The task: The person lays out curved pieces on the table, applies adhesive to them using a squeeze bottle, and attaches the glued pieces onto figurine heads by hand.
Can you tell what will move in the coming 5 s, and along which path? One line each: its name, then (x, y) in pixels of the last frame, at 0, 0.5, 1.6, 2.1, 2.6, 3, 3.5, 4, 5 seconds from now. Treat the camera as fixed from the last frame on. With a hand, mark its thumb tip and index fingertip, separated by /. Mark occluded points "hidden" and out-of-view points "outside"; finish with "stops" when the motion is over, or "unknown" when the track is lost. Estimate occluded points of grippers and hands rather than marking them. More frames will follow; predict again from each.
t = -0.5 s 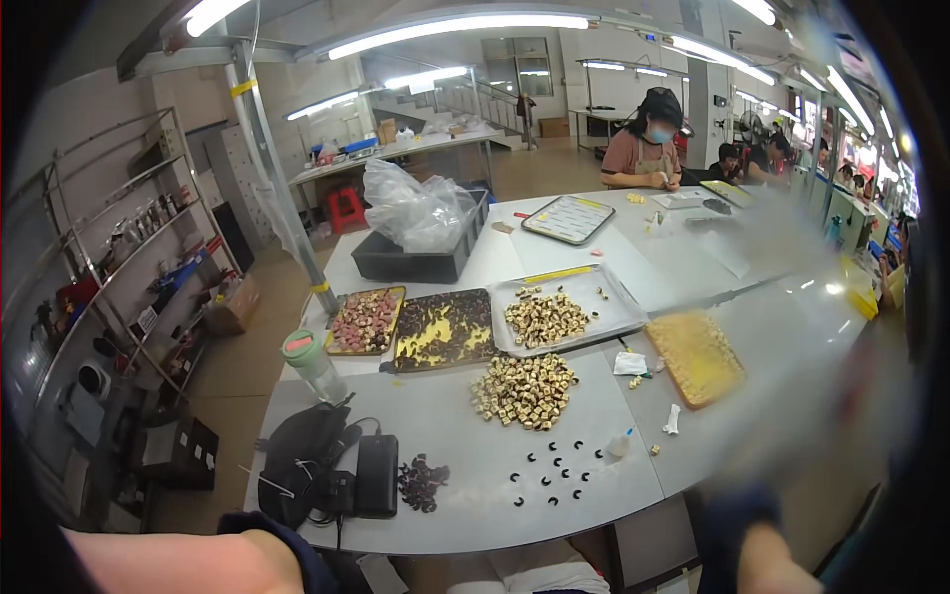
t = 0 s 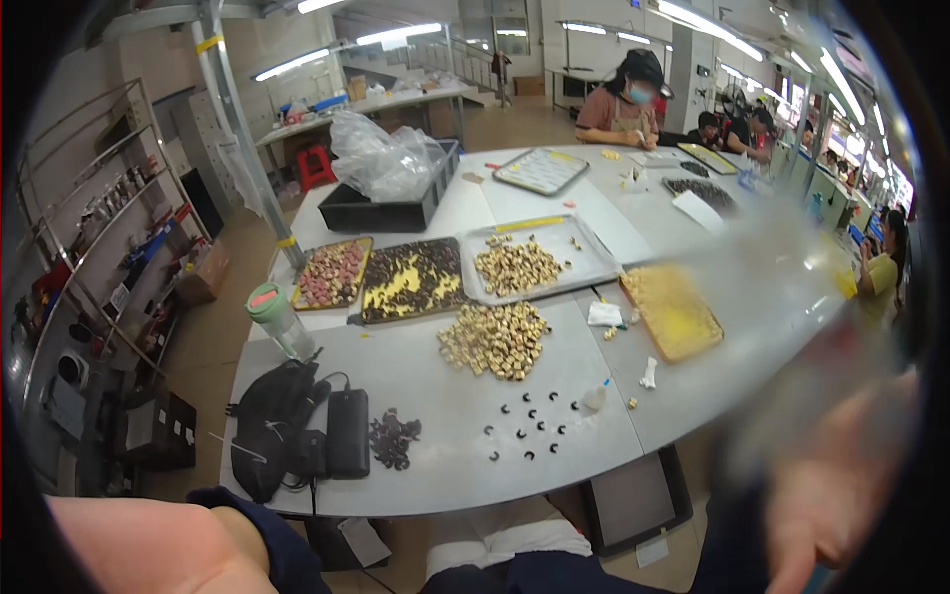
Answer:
cream figurine head: hidden hidden hidden hidden hidden hidden (525, 398) (519, 416) (527, 446)
dark curved hair piece: (488, 431) (488, 431) (488, 431) (488, 431) (488, 431) (488, 431) (468, 395) (501, 417) (530, 457)
left hand: (222, 459)/(51, 357) (396, 482)/(340, 434) (444, 446)/(450, 424) unknown

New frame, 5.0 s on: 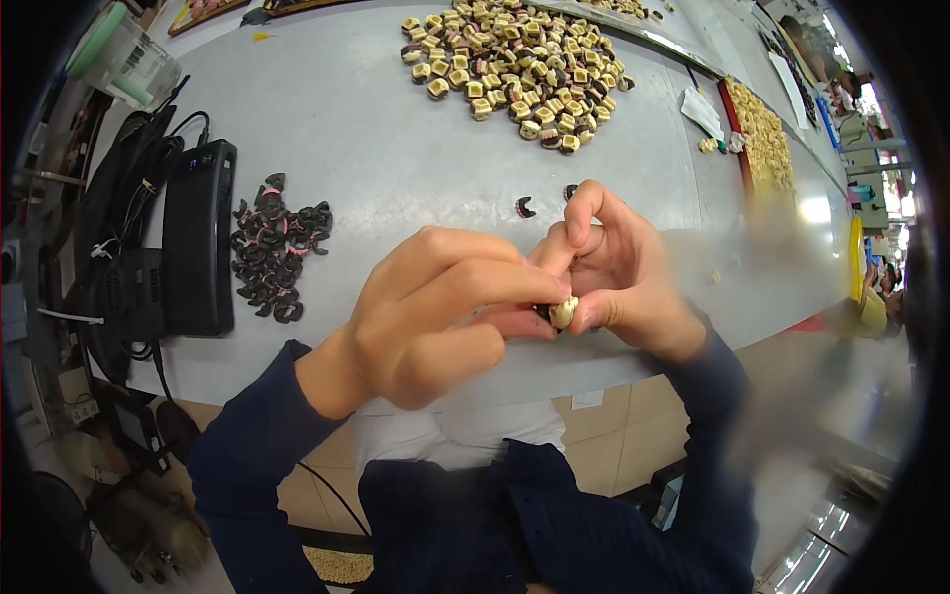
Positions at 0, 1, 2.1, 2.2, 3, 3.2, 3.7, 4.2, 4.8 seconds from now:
cream figurine head: (563, 312) (573, 343) (550, 361) (549, 351) (733, 253) stops
dark curved hair piece: (543, 310) (559, 355) (529, 374) (524, 355) hidden hidden hidden hidden hidden
dark curved hair piece: (497, 313) (497, 313) (497, 313) (497, 313) (497, 313) (497, 313) (482, 288) (485, 307) (507, 358)
left hand: (523, 328)/(476, 340) (525, 360)/(465, 375) (527, 391)/(502, 377) (510, 368)/(488, 366) (475, 296)/(488, 285) (480, 286)/(487, 262) (473, 273)/(471, 257) (478, 287)/(475, 253) (504, 314)/(463, 309)
right hand: (564, 322)/(572, 237) (584, 375)/(595, 242) (559, 393)/(581, 271) (561, 380)/(583, 264) (733, 246)/(739, 238) (749, 221)/(752, 214) (747, 181)/(750, 177) (775, 235)/(775, 220) (549, 297)/(543, 274)

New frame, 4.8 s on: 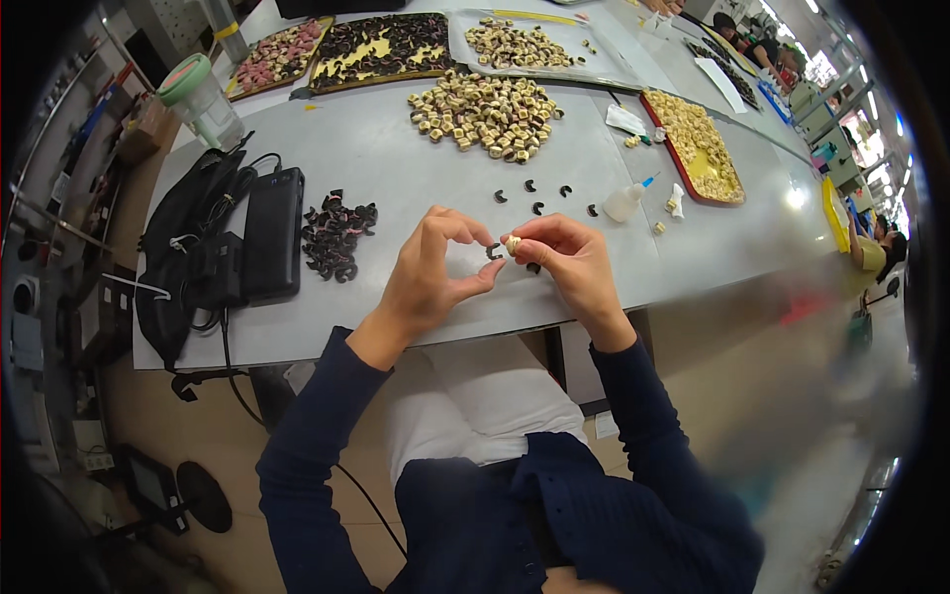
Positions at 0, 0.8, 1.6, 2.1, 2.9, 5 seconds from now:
cream figurine head: (512, 245) (508, 256) (516, 283) (516, 298) (494, 341) (630, 285)
dark curved hair piece: (493, 251) (496, 255) (506, 281) (506, 294) hidden hidden
left hand: (495, 263)/(464, 239) (496, 269)/(458, 247) (507, 291)/(477, 272) (509, 303)/(471, 288) (489, 352)/(458, 338) unknown
right hand: (522, 243)/(517, 233) (514, 250)/(507, 241) (523, 281)/(534, 252) (516, 294)/(537, 264) (513, 345)/(531, 308) (638, 294)/(641, 275)

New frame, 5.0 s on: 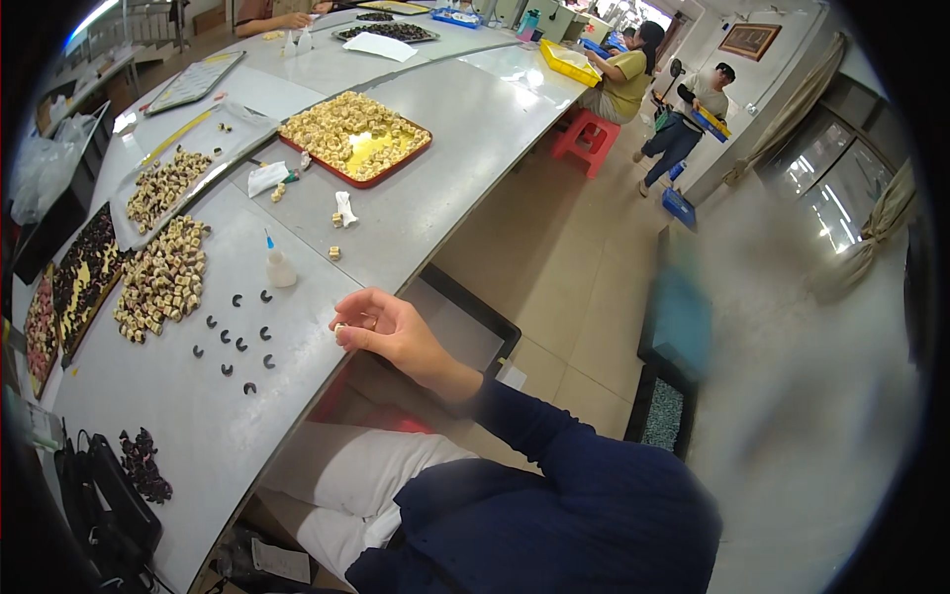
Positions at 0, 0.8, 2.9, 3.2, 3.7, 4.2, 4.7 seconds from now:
cream figurine head: (340, 328) (341, 262) (340, 250) stops
dark curved hair piece: (249, 388) (249, 388) (254, 404) (250, 405) (242, 409) (235, 412) (228, 413)
right hand: (342, 336)/(337, 315) (351, 270)/(346, 252) (310, 156)/(303, 146) (320, 145)/(316, 136) (366, 132)/(363, 122) (442, 137)/(449, 135) (298, 367)/(292, 350)

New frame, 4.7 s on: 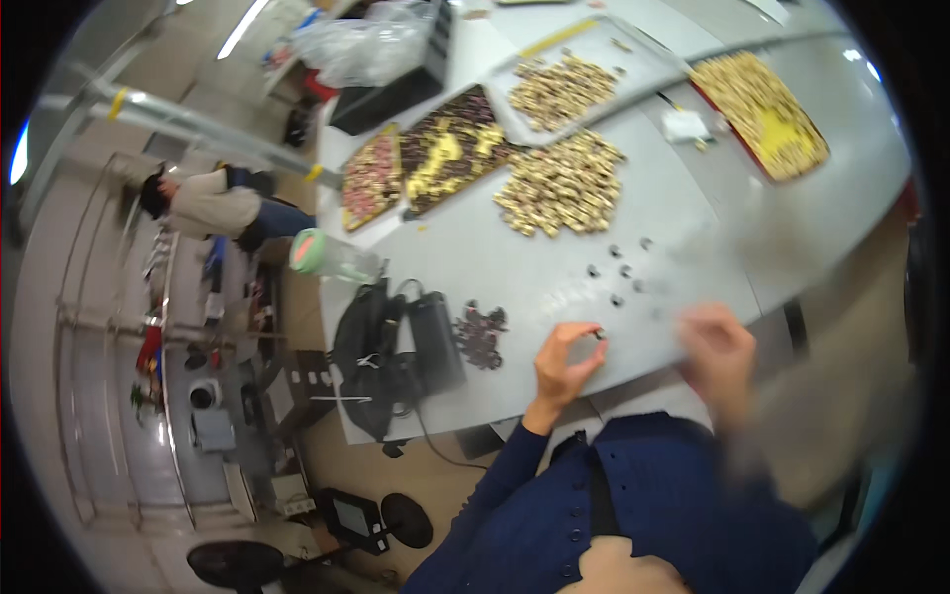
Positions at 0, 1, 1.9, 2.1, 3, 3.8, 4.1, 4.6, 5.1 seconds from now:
cream figurine head: hidden (609, 343) (608, 354) (612, 356) (610, 369) (619, 372) (755, 261) hidden hidden
dark curved hair piece: (600, 334) (603, 347) (602, 355) (605, 357) (604, 369) hidden hidden hidden hidden
left hand: (601, 341)/(589, 326) (606, 352)/(589, 341) (604, 361)/(590, 351) (607, 363)/(594, 352) (613, 374)/(599, 355) (616, 386)/(606, 357) (613, 326)/(605, 301) (624, 307)/(618, 294) (630, 304)/(624, 291)
right hand: (683, 337)/(687, 322) (615, 345)/(614, 340) (612, 354)/(600, 347) (614, 356)/(600, 348) (612, 371)/(602, 366) (622, 378)/(612, 368) (751, 274)/(752, 257) (733, 183)/(736, 168) (713, 152)/(715, 148)

